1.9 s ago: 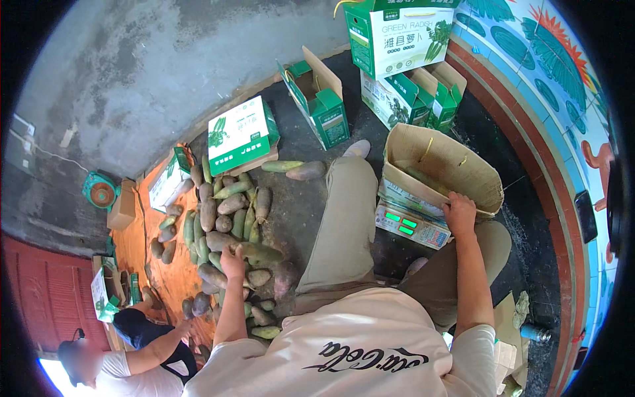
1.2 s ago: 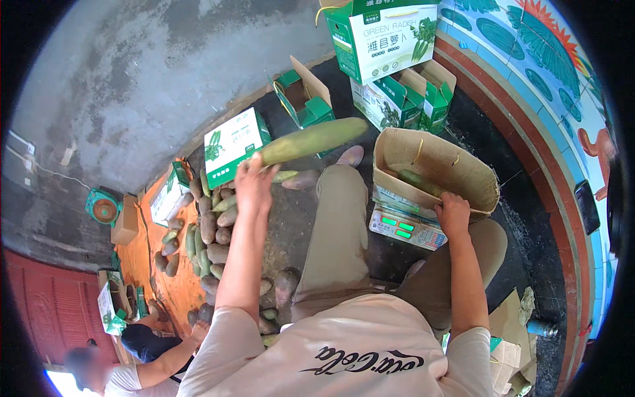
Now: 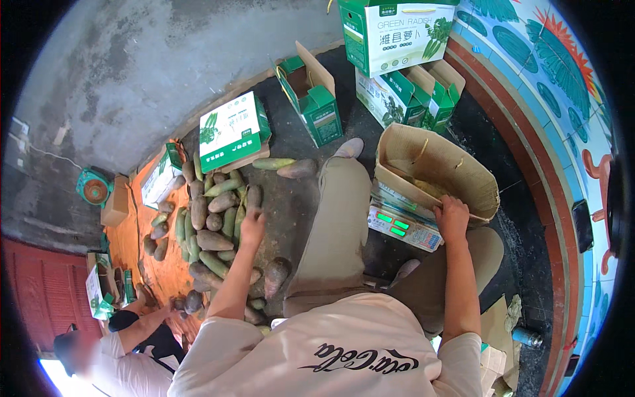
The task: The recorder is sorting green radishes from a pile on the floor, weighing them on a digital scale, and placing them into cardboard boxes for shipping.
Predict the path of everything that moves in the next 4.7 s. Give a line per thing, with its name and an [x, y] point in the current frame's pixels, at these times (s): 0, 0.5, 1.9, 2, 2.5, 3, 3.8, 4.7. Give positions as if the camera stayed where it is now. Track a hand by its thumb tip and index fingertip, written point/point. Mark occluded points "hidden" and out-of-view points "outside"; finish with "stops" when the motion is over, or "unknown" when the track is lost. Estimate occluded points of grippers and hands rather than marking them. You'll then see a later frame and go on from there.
thick green radish: hidden hidden [256, 260] [248, 230] [359, 140] [418, 183] hidden hidden
left hand: [265, 216]/[262, 213] [270, 323]/[269, 319] [243, 255]/[234, 250] [237, 232]/[227, 227] [322, 131]/[331, 133] [287, 172]/[291, 169] [260, 285]/[253, 282] [244, 272]/[222, 271]
right hand: [437, 209]/[444, 205] [442, 209]/[448, 203] [437, 210]/[444, 205] [436, 211]/[443, 206] [435, 210]/[441, 206] [436, 211]/[442, 207] [442, 205]/[448, 192] [495, 211]/[499, 209]

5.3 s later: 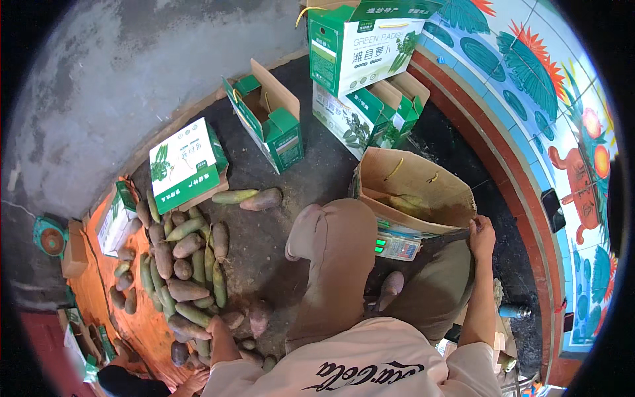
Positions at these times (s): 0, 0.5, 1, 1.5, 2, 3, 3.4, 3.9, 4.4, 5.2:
tapered green radish: [195, 316] [194, 319] [199, 318] [203, 313] [206, 314] [249, 285] [244, 284] [229, 223] [352, 166] [411, 206]
left hand: [218, 315]/[221, 323] [217, 310]/[221, 311] [217, 313]/[218, 315] [206, 305]/[212, 309] [207, 307]/[211, 311] [244, 284]/[247, 287] [231, 286]/[228, 291] [213, 232]/[216, 233] [315, 148]/[314, 154] [372, 159]/[369, 145]
right hand: [476, 223]/[478, 220] [470, 219]/[472, 217] [468, 219]/[470, 218] [471, 220]/[473, 218] [469, 221]/[472, 218] [473, 227]/[475, 225] [468, 222]/[471, 221] [461, 221]/[466, 220] [452, 224]/[458, 222] [451, 222]/[455, 219]

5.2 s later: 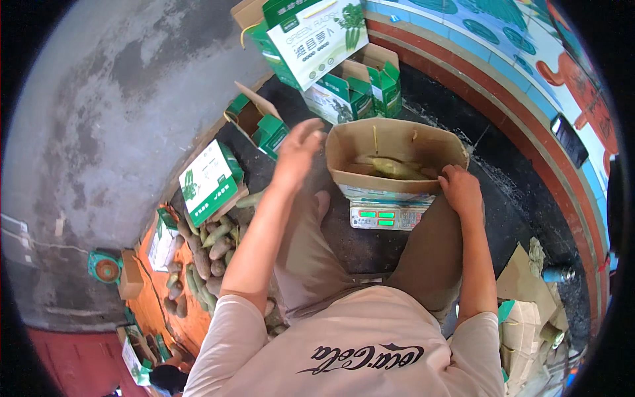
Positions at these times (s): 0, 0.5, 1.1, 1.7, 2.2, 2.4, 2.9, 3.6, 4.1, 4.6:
short dark green radish: hidden hidden hidden hidden hidden hidden hidden [265, 308] [232, 239] [311, 131]
left hand: [319, 135]/[319, 124] [264, 270]/[260, 269] [294, 344]/[290, 338] [281, 339]/[273, 333] [277, 337]/[268, 329] [283, 336]/[274, 330] [285, 339]/[279, 333] [272, 317]/[262, 311] [231, 248]/[222, 245] [308, 139]/[295, 121]
right hand: [444, 179]/[450, 175] [451, 179]/[457, 175] [456, 174]/[459, 171] [454, 172]/[458, 169] [457, 173]/[460, 168] [461, 173]/[464, 169] [463, 175]/[467, 172] [456, 174]/[460, 171] [452, 180]/[458, 175] [446, 178]/[451, 175]

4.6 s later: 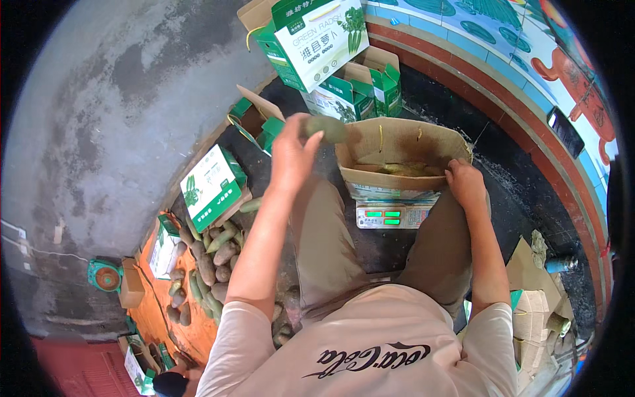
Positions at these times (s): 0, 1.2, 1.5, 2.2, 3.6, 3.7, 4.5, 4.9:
muddy brown radish: hidden hidden hidden [298, 344] [406, 159] [421, 160] stops
left hand: [319, 137]/[306, 119] [292, 343]/[284, 338] [245, 341]/[241, 336] [240, 340]/[240, 333] [366, 138]/[362, 125] [338, 147]/[337, 134] [287, 312]/[287, 310] [291, 315]/[288, 312]

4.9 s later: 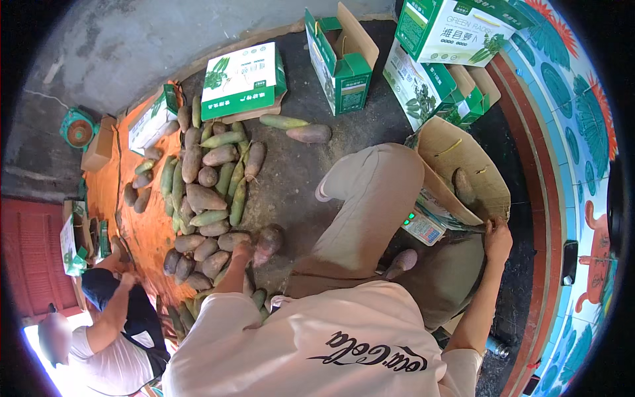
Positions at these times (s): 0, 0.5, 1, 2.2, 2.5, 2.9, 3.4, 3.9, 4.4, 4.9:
left hand: [253, 249]/[249, 244] [253, 247]/[251, 244] [254, 246]/[251, 246] [244, 228]/[230, 221] [234, 212]/[216, 202] [249, 220]/[236, 210] [246, 237]/[239, 227] [251, 225]/[239, 218] [249, 230]/[237, 221] [257, 211]/[245, 206]

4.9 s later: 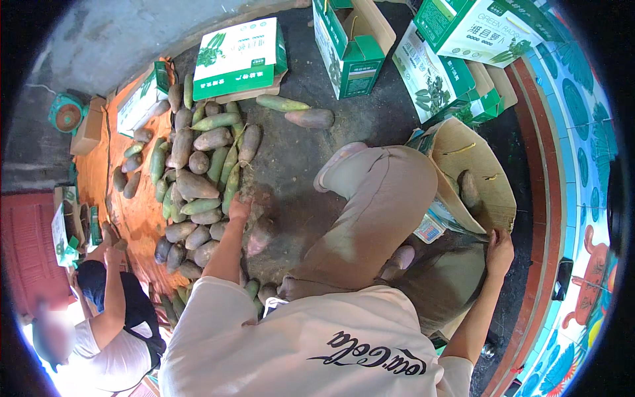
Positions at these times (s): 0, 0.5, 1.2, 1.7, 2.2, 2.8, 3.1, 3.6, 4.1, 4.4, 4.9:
green radish with thin root tail: [231, 189] [231, 189] [231, 189] [235, 183] [247, 185] [270, 172] [349, 120] [462, 181] stops
left hand: [253, 198]/[241, 191] [255, 212]/[243, 207] [243, 200]/[229, 195] [246, 206]/[226, 200] [249, 206]/[234, 203] [274, 195]/[262, 192] [325, 148]/[320, 126] [407, 132]/[414, 113] [268, 194]/[262, 184] [241, 203]/[228, 194] [246, 212]/[229, 202]

